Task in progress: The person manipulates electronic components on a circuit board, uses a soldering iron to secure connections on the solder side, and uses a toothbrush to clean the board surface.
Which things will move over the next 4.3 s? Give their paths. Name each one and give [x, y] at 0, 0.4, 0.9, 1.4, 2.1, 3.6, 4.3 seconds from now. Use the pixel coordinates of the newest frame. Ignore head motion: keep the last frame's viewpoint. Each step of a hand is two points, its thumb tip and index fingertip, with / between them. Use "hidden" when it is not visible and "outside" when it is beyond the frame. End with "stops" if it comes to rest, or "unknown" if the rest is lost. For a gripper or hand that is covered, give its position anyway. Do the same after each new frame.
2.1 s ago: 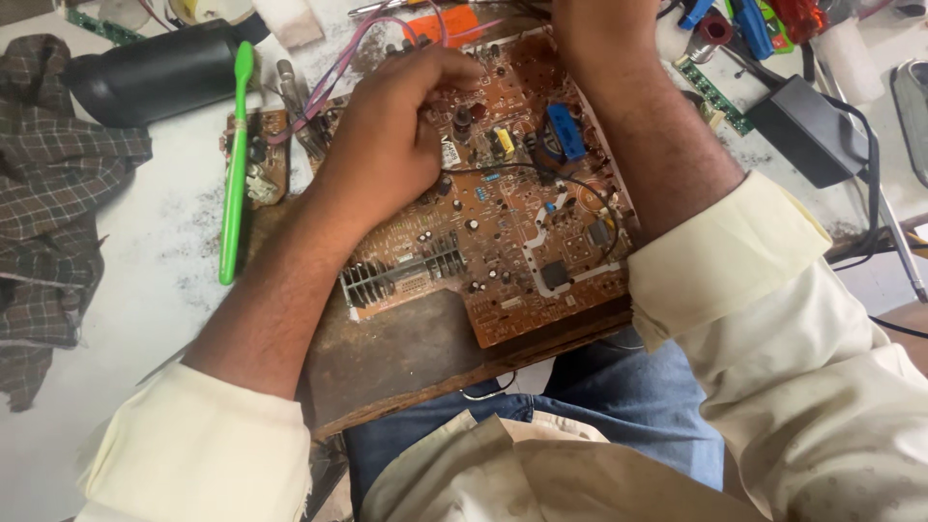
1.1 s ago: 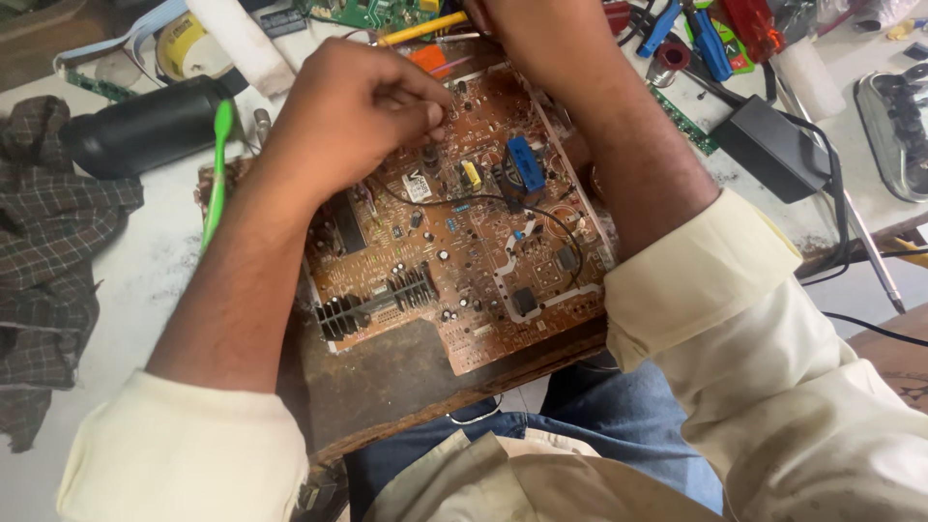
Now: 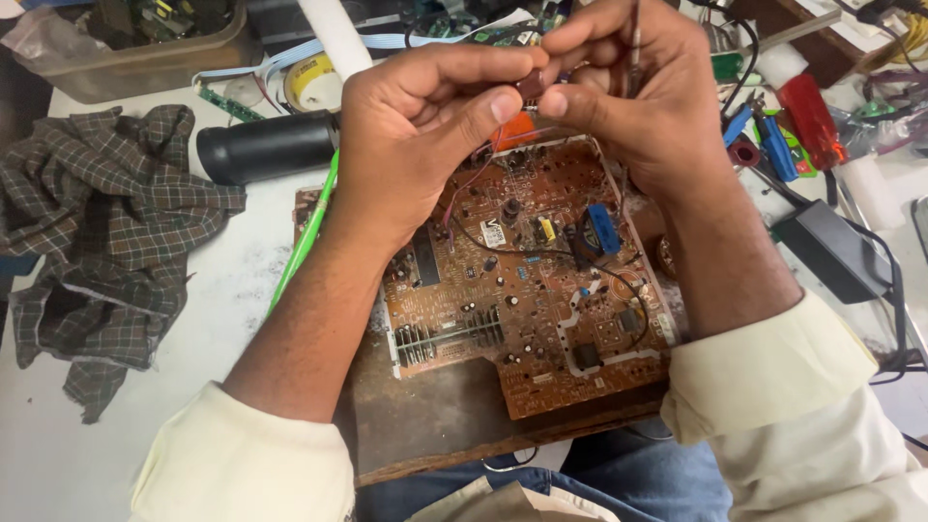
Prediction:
metal tweezers: [634, 51] [638, 58] [631, 60] [618, 55] [551, 75] [582, 42] [673, 129]
small brown capacitor: [531, 86] [532, 89] [527, 86] [518, 93] [476, 96] hidden hidden
left hand: [509, 101]/[514, 62] [512, 102]/[512, 64] [498, 102]/[504, 65] [496, 112]/[496, 71] [465, 76]/[478, 66] unknown
right hand: [548, 93]/[559, 48] [548, 100]/[560, 53] [545, 101]/[547, 60] [532, 107]/[537, 73] [495, 104]/[496, 94] [579, 51]/[585, 84] [628, 111]/[635, 122]

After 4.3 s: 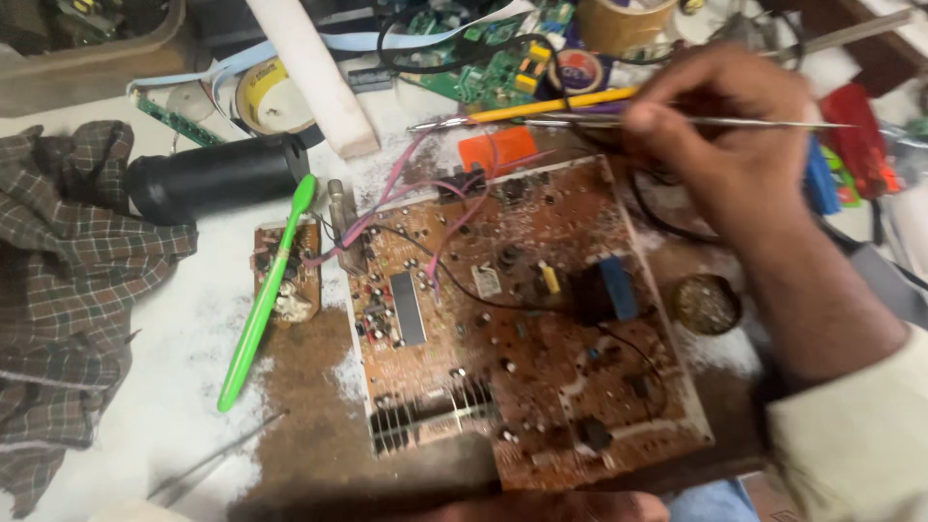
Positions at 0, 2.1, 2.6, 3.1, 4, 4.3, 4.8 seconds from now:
metal tweezers: [696, 122] [733, 339] [671, 326] [667, 323] [770, 250] [769, 257] [778, 219]
large brown circuit board: [515, 322] [515, 322] [515, 322] [515, 322] [513, 312] [511, 303] [514, 302]
right hand: [646, 100]/[651, 110] [746, 305]/[746, 315] [750, 286]/[711, 312] [731, 261]/[697, 293] [690, 244]/[673, 236] [680, 251]/[671, 238] [666, 227]/[681, 216]

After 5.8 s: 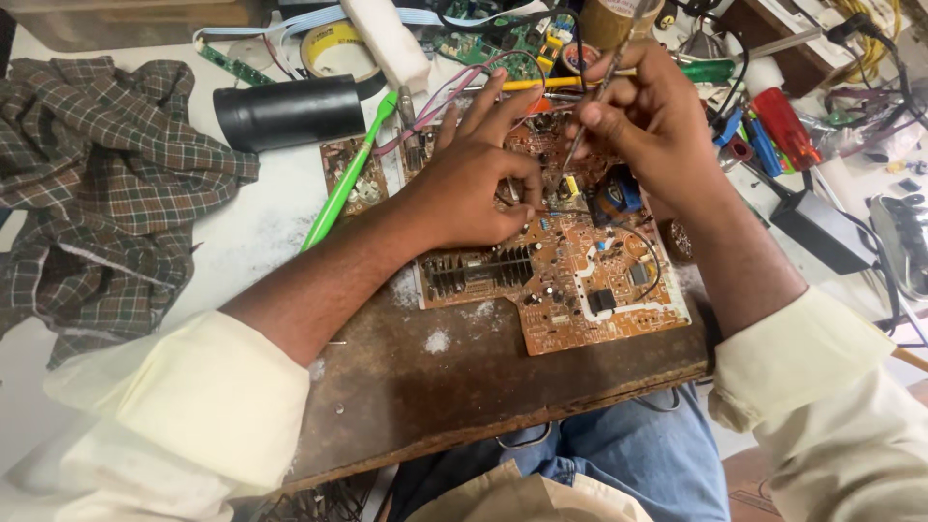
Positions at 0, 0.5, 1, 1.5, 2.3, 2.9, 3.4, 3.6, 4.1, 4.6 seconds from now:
metal tweezers: [599, 94] [611, 115] [601, 124] [602, 123] [628, 130] [609, 144] [618, 130] [612, 128] [636, 112] [632, 100]
left hand: [519, 219]/[516, 212] [508, 236]/[510, 230] [508, 243]/[514, 237] [509, 246]/[520, 238] [516, 242]/[518, 237] [513, 241]/[516, 238] [511, 242]/[514, 239] [509, 241]/[512, 236] [512, 234]/[510, 233] [516, 235]/[511, 236]
right hand: [589, 110]/[596, 85] [594, 139]/[606, 100] [589, 147]/[586, 114] [589, 146]/[592, 118] [601, 165]/[630, 128] [576, 188]/[593, 154] [591, 171]/[596, 158] [588, 167]/[597, 152] [622, 120]/[637, 93] [611, 120]/[634, 105]

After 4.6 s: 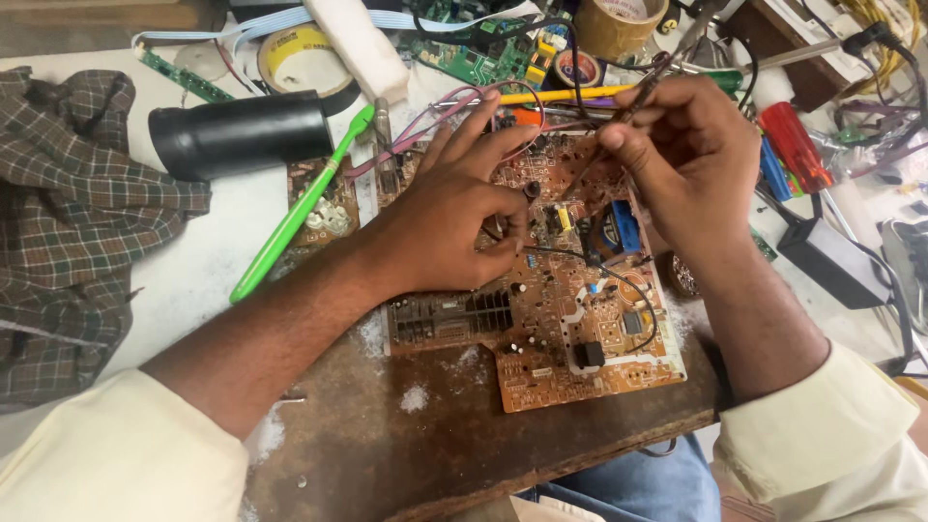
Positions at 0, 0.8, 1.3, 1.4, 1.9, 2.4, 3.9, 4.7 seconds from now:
metal tweezers: [632, 109] [638, 120] [665, 113] [663, 114] [683, 109] [664, 111] [652, 126] [648, 126]
left hand: [507, 251]/[501, 252] [500, 211]/[509, 209] [481, 155]/[507, 157] [469, 146]/[495, 163] [427, 144]/[451, 159] [414, 134]/[444, 149] [410, 136]/[440, 153] [414, 142]/[442, 157]
right hand: [610, 130]/[635, 114] [602, 150]/[640, 134] [645, 131]/[669, 135] [645, 127]/[668, 133] [672, 123]/[674, 122] [650, 104]/[670, 102] [621, 116]/[607, 107] [618, 124]/[624, 107]

